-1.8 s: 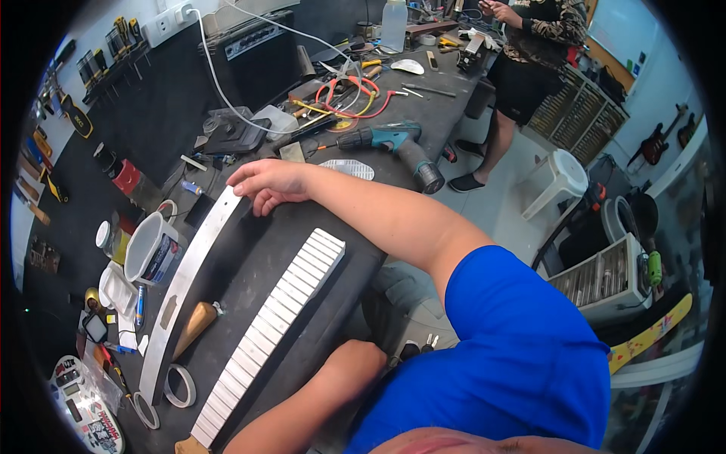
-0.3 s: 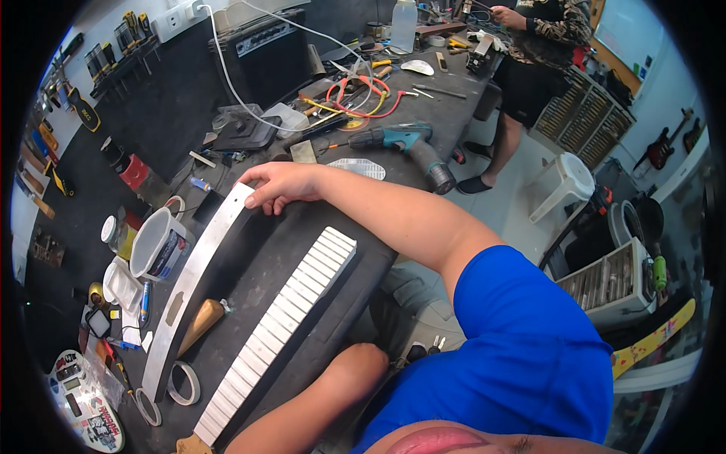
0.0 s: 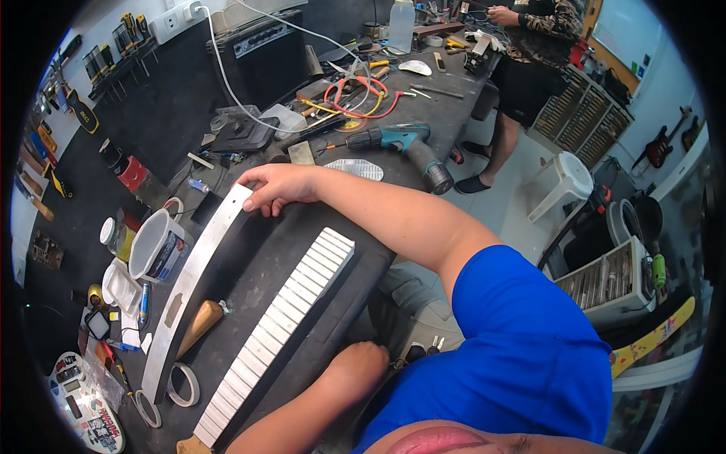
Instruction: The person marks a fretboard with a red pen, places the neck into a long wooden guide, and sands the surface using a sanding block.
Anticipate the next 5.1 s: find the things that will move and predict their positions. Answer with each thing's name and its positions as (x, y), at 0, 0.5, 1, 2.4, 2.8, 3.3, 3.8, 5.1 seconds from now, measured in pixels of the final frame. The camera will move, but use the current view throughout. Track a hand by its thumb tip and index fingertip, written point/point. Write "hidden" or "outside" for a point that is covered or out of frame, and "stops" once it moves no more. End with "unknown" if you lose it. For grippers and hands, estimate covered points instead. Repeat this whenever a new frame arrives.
left hand: (374, 365)/(372, 364) (376, 367)/(374, 365) (373, 369)/(372, 369) (380, 357)/(377, 356) (382, 354)/(378, 355) (382, 352)/(375, 355) (381, 353)/(375, 356) (402, 315)/(400, 301)
right hand: (246, 208)/(237, 196) (246, 208)/(236, 196) (246, 205)/(237, 195) (254, 159)/(252, 160) (339, 78)/(320, 84) (343, 77)/(308, 91) (338, 80)/(309, 92) (288, 146)/(284, 138)

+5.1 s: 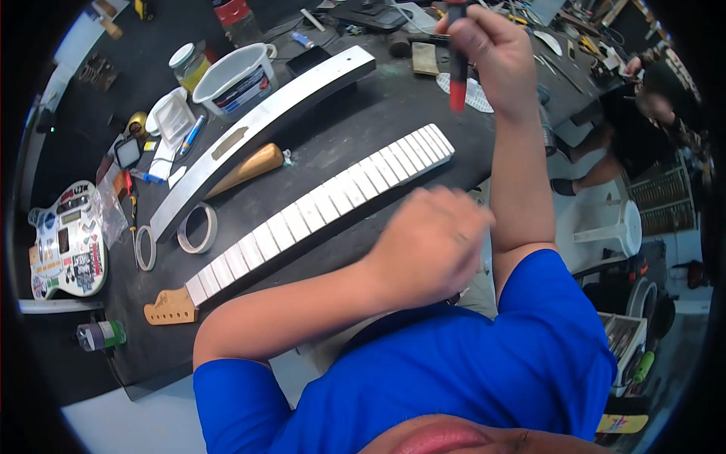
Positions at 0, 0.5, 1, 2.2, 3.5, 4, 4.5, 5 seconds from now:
black marker with red end: (457, 48) (370, 93) (94, 57) (439, 101) (404, 89) (379, 120) (388, 105) (416, 129)
red cap of black marker: (457, 95) (431, 137) (407, 157) hidden hidden hidden hidden hidden
left hand: (473, 240)/(483, 224) (415, 113)/(408, 95) (93, 49)/(121, 16) (460, 120)/(450, 113) (424, 102)/(410, 97) (396, 126)/(392, 110) (401, 119)/(403, 100) (423, 149)/(430, 119)
right hand: (451, 27)/(444, 21) (436, 149)/(424, 150) (422, 153)/(398, 184) (339, 285)/(335, 280) (314, 296)/(302, 283) (321, 278)/(309, 265) (324, 284)/(311, 270) (319, 289)/(305, 272)

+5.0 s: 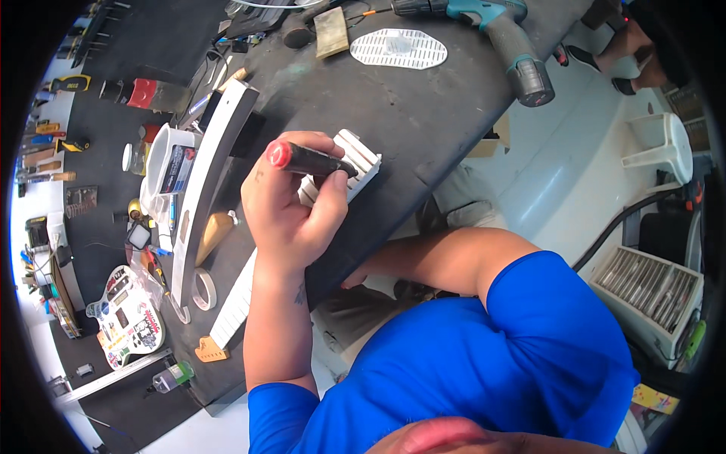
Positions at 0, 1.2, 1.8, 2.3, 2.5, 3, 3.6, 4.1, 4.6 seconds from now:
black marker with red end: (310, 160) (270, 114) (315, 174) (249, 137) (275, 165) (314, 180) (271, 169) (290, 165) (270, 183)
left hand: (336, 174)/(318, 141) (302, 120)/(288, 104) (348, 181)/(331, 157) (283, 136)/(261, 118) (308, 171)/(267, 129) (343, 185)/(312, 147) (307, 177)/(269, 141) (324, 174)/(291, 138) (306, 187)/(267, 155)
right hand: (343, 290)/(329, 275) (339, 291)/(318, 277) (338, 296)/(325, 282) (331, 292)/(315, 280) (334, 293)/(318, 281) (333, 297)/(319, 285) stops

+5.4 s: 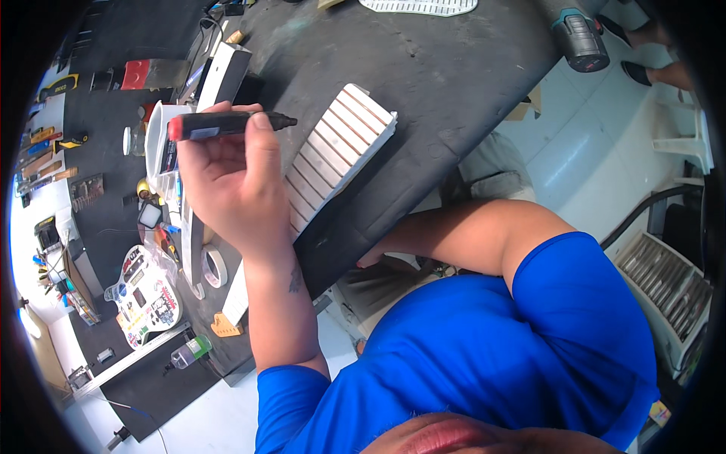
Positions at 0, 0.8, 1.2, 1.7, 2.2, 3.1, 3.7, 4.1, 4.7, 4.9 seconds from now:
black marker with red end: (227, 123) (191, 142) (220, 89) hidden hidden hidden hidden hidden hidden hidden
white marker with red tip: hidden hidden hidden hidden hidden (141, 183) (238, 175) (257, 199) (254, 179) (241, 150)
red cap of black marker: hidden (300, 143) (286, 76) hidden hidden hidden hidden hidden hidden hidden
red cap of white marker: hidden hidden hidden hidden hidden (163, 144) (191, 56) (184, 62) stops
left hand: (260, 119)/(227, 104) (182, 148)/(179, 121) (226, 109)/(233, 76) (272, 96)/(272, 75) (239, 101)/(243, 86) (126, 177)/(144, 142) (282, 172)/(257, 142) (309, 188)/(295, 164) (304, 173)/(286, 149) (284, 145)/(271, 128)
right hand: (352, 271)/(345, 261) (291, 167)/(298, 143) (279, 79)/(295, 75) (207, 106)/(208, 80) (220, 86)/(237, 60) (158, 151)/(206, 133) (196, 59)/(224, 39) (194, 67)/(231, 42) (195, 64)/(218, 42) (195, 69)/(220, 44)

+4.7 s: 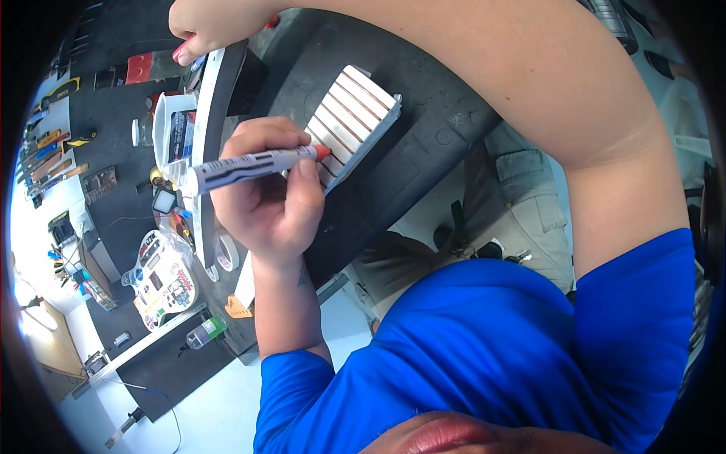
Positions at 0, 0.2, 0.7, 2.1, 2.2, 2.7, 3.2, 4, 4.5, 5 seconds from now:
white marker with red tip: (254, 167) (240, 138) (259, 164) (254, 197) (264, 193) (264, 194) (232, 151) (270, 202) (237, 209) (263, 217)
left hand: (307, 159)/(287, 135) (286, 130)/(271, 113) (312, 158)/(252, 116) (307, 184)/(260, 155) (314, 183)/(267, 155) (318, 180)/(269, 157) (279, 138)/(242, 128) (319, 180)/(272, 160) (283, 191)/(239, 175) (313, 198)/(273, 178)
right hand: (191, 53)/(216, 28) (191, 58)/(217, 30) (190, 56)/(223, 29) (194, 56)/(232, 29) (197, 54)/(235, 29) (196, 55)/(232, 26) stops

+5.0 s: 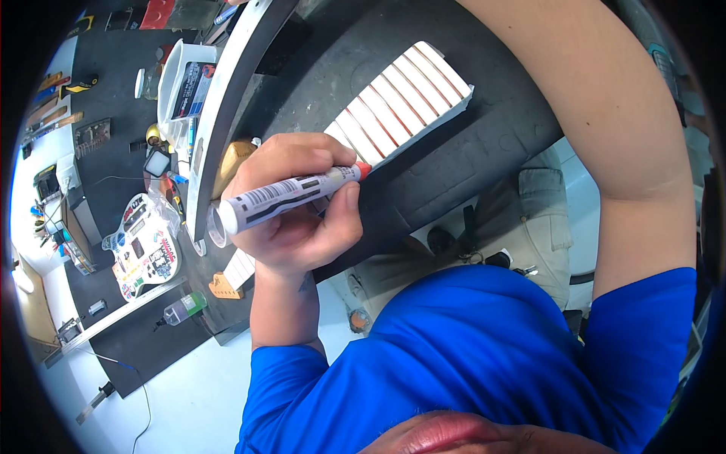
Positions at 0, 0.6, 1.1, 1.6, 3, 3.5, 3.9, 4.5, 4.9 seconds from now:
white marker with red tip: (293, 194) (239, 123) (252, 110) (296, 160) (238, 130) (264, 214) (264, 200) (247, 218) (260, 220)
left hand: (352, 181)/(318, 150) (287, 114)/(254, 100) (301, 109)/(271, 90) (361, 160)/(307, 109) (285, 128)/(247, 109) (317, 200)/(272, 175) (316, 189)/(273, 164) (293, 202)/(252, 180) (309, 204)/(267, 177)

